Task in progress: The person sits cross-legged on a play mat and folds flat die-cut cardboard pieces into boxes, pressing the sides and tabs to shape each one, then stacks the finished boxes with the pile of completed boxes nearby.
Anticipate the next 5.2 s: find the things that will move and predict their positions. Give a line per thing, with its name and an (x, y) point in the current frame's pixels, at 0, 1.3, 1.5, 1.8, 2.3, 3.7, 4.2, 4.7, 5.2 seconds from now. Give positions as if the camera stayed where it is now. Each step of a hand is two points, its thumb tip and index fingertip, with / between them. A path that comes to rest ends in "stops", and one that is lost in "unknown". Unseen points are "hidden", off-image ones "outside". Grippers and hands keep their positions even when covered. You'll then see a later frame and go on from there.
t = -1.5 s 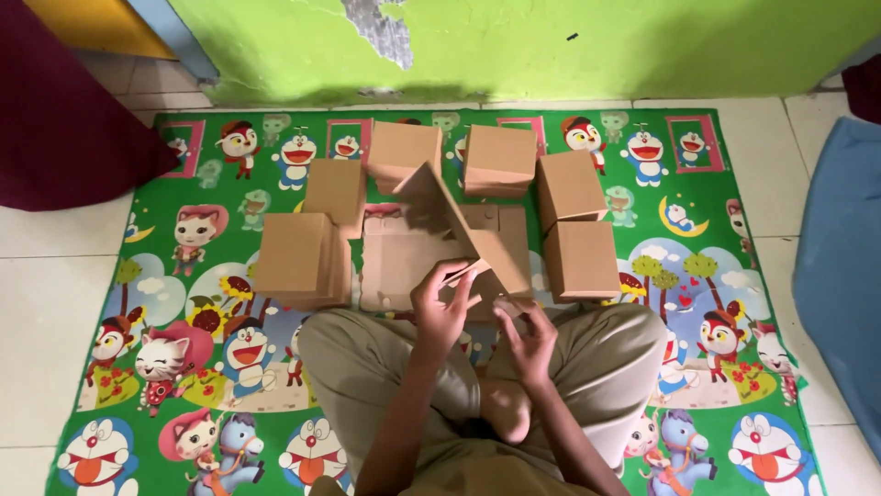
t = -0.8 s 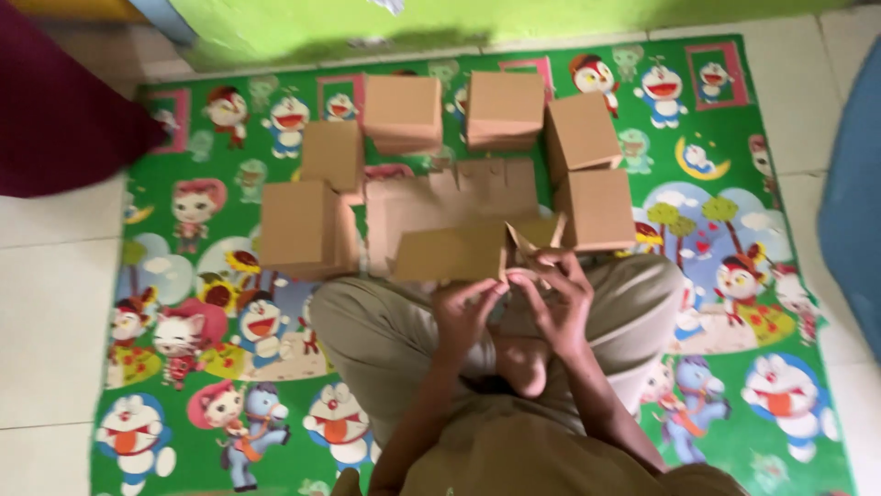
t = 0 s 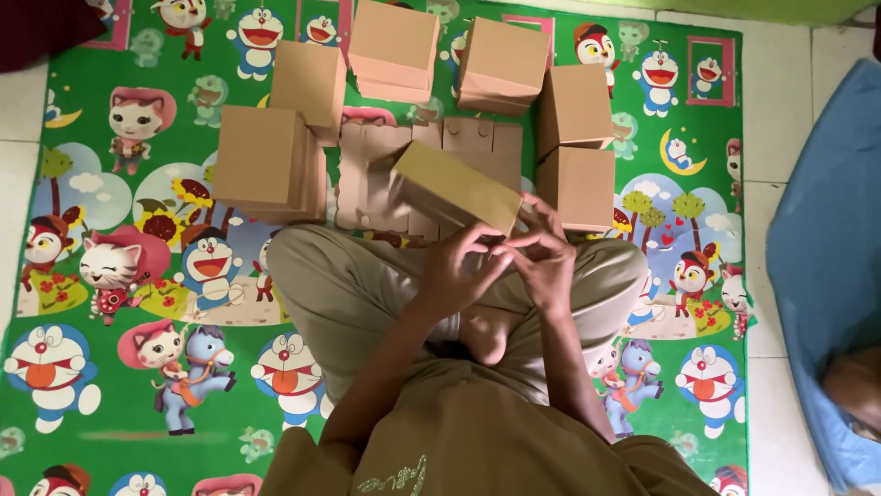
brown die-cut cardboard box: (454, 196) (431, 194) (435, 196) (435, 198) (432, 205) (430, 205) (425, 198) (429, 193) (428, 203)
left hand: (510, 252)/(505, 235) (481, 252)/(469, 243) (483, 259)/(473, 250) (480, 261)/(473, 265) (479, 262)/(465, 257) (477, 264)/(464, 258) (473, 233)/(461, 232) (442, 191)/(439, 194) (471, 225)/(461, 216)
right hand: (495, 247)/(507, 241) (483, 247)/(483, 246) (479, 245)/(478, 248) (476, 250)/(476, 251) (480, 255)/(478, 251) (477, 258)/(480, 260) (467, 233)/(475, 230) (482, 226)/(483, 222) (471, 218)/(471, 220)

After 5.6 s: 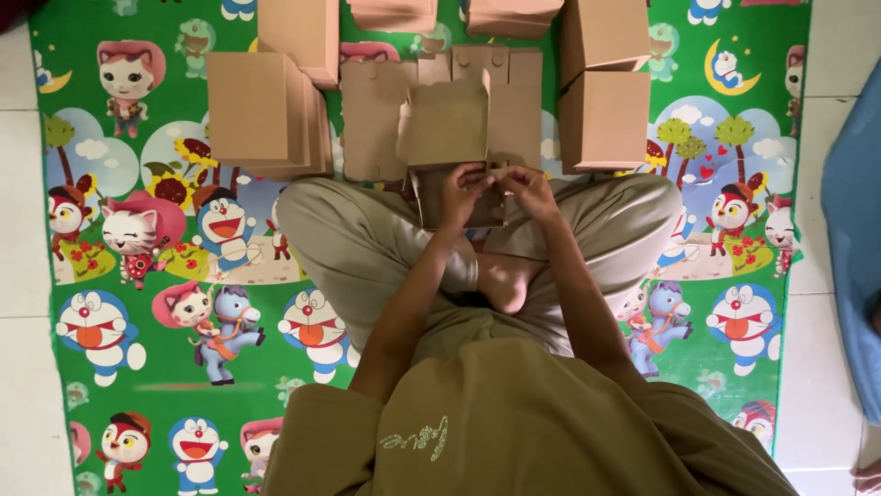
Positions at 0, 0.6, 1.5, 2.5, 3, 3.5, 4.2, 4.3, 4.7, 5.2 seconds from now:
left hand: (494, 179)/(482, 165) (492, 176)/(485, 171) (430, 195)/(443, 174) (451, 192)/(446, 192) (452, 188)/(446, 189) (477, 188)/(481, 183) (473, 194)/(480, 184) stops
right hand: (499, 181)/(494, 180) (492, 187)/(494, 182) (493, 141)/(500, 142) (478, 204)/(488, 203) (476, 201)/(481, 206) (485, 197)/(489, 194) stops

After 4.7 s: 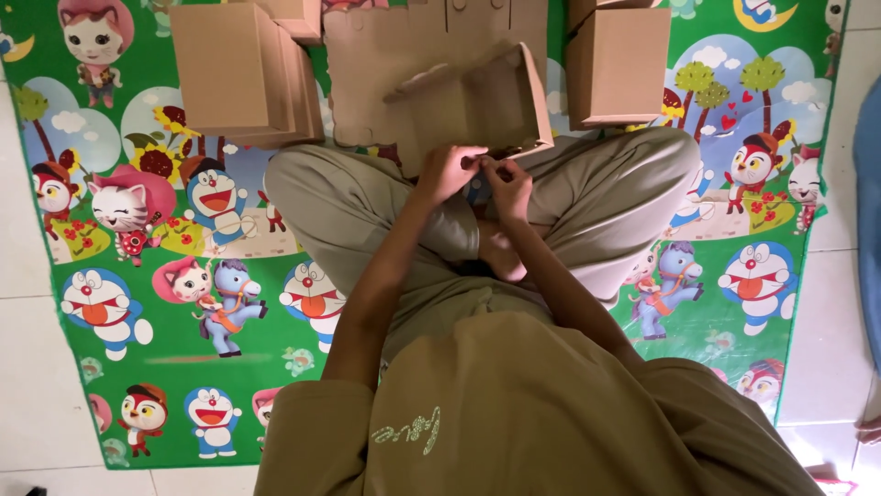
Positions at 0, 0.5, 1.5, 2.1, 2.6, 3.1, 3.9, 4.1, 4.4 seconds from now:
brown die-cut cardboard box: (471, 107) (465, 107) (471, 97) (471, 101) (475, 98) (483, 94) (476, 94) (472, 101) (477, 121)
left hand: (476, 162)/(488, 149) (474, 160)/(484, 149) (478, 144)/(480, 135) (475, 135)/(481, 129) (482, 142)/(491, 131) (484, 142)/(487, 147) (485, 129)/(478, 127) (452, 138)/(452, 143) (460, 177)/(468, 169)
right hand: (484, 161)/(491, 168) (484, 159)/(492, 163) (496, 171)/(498, 148) (487, 165)/(492, 146) (491, 155)/(494, 144) (514, 157)/(531, 156) (481, 164)/(484, 156) (486, 84)/(508, 54) (490, 54)/(492, 60)

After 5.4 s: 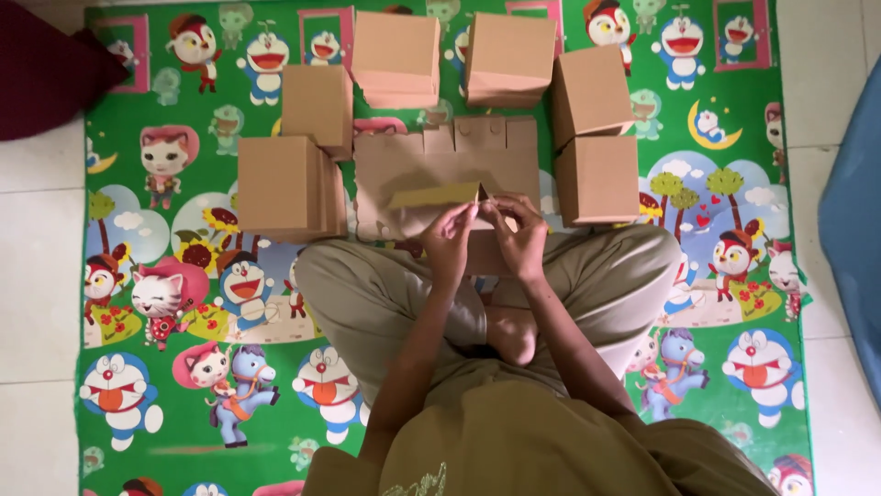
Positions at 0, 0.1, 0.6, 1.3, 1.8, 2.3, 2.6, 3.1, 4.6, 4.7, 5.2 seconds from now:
brown die-cut cardboard box: (452, 218) (449, 214) (447, 214) (443, 211) (442, 215) (440, 214) (465, 208) (474, 191) (471, 184) (479, 183) (489, 179)
left hand: (475, 210)/(473, 201) (475, 212)/(472, 204) (481, 216)/(475, 209) (477, 217)/(473, 212) (474, 221)/(472, 214) (475, 220)/(468, 215) (475, 224)/(469, 215) (512, 193)/(510, 195) (446, 236)/(441, 235) (449, 240)/(436, 237) (464, 235)/(459, 229)
right hand: (486, 204)/(489, 200) (487, 205)/(490, 200) (488, 210)/(491, 205) (486, 214)/(490, 208) (489, 208)/(490, 206) (483, 225)/(486, 218) (478, 234)/(484, 224) (504, 211)/(518, 205) (440, 245)/(449, 251) (449, 240)/(453, 247) (477, 245)/(477, 245)

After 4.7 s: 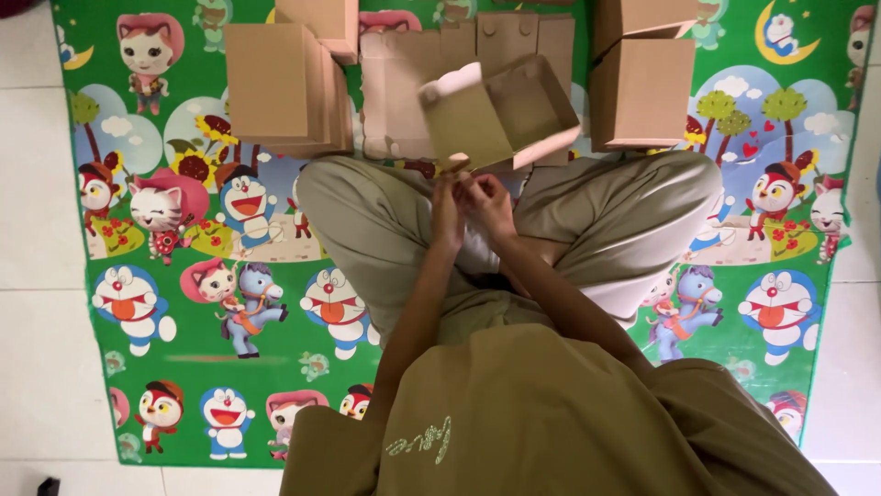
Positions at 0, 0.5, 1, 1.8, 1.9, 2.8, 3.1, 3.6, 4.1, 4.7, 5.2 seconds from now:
brown die-cut cardboard box: (498, 114) (512, 107) (519, 102) (511, 113) (509, 111) (496, 98) (468, 115) (465, 114) (468, 164) (474, 151) (459, 139)
left hand: (462, 179)/(448, 174) (479, 175)/(474, 168) (480, 184)/(479, 174) (478, 185)/(481, 177) (479, 178)/(477, 175) (453, 119)/(438, 72) (424, 105)/(400, 117) (426, 121)/(411, 94) (413, 170)/(417, 151) (461, 173)/(446, 156) (444, 155)/(428, 149)
right hand: (462, 180)/(466, 187) (493, 185)/(493, 186) (491, 186)/(492, 181) (478, 189)/(483, 189) (482, 188)/(489, 189) (492, 171)/(488, 158) (509, 79)/(541, 57) (533, 96)/(524, 66) (537, 131)/(524, 120) (507, 157)/(516, 136) (509, 144)/(523, 124)

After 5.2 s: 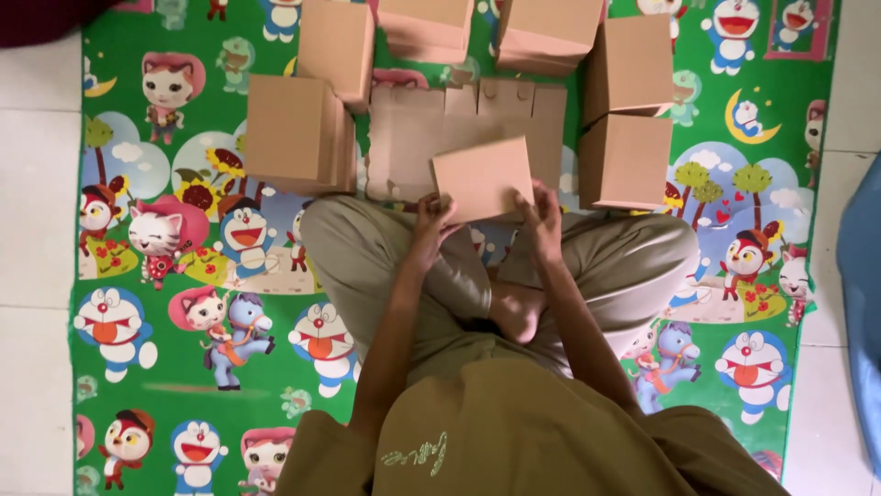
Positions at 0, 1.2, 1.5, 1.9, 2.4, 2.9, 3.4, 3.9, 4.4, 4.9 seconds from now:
brown die-cut cardboard box: (483, 179) (333, 9) (329, 23) stops
closed brown cardboard box: (285, 127) (342, 126) (352, 125) (367, 147) (433, 101) (456, 99) (492, 126) (302, 120) (324, 140) (323, 151)
left hand: (454, 199)/(438, 193) (349, 178)/(303, 141) (355, 171)/(308, 142) (428, 212)/(427, 189) (448, 149)/(402, 124) (476, 138)/(445, 121) (500, 149)/(465, 134) (348, 180)/(332, 170) (364, 200)/(353, 183) (290, 163)/(278, 143)
right hand: (514, 194)/(528, 179) (391, 28)/(398, 34) (432, 50)/(444, 36) (535, 222)/(560, 205) (470, 166)/(490, 141) (499, 136)/(508, 131) (502, 160)/(526, 146) (494, 199)/(495, 186) (466, 9)/outside (430, 30)/outside

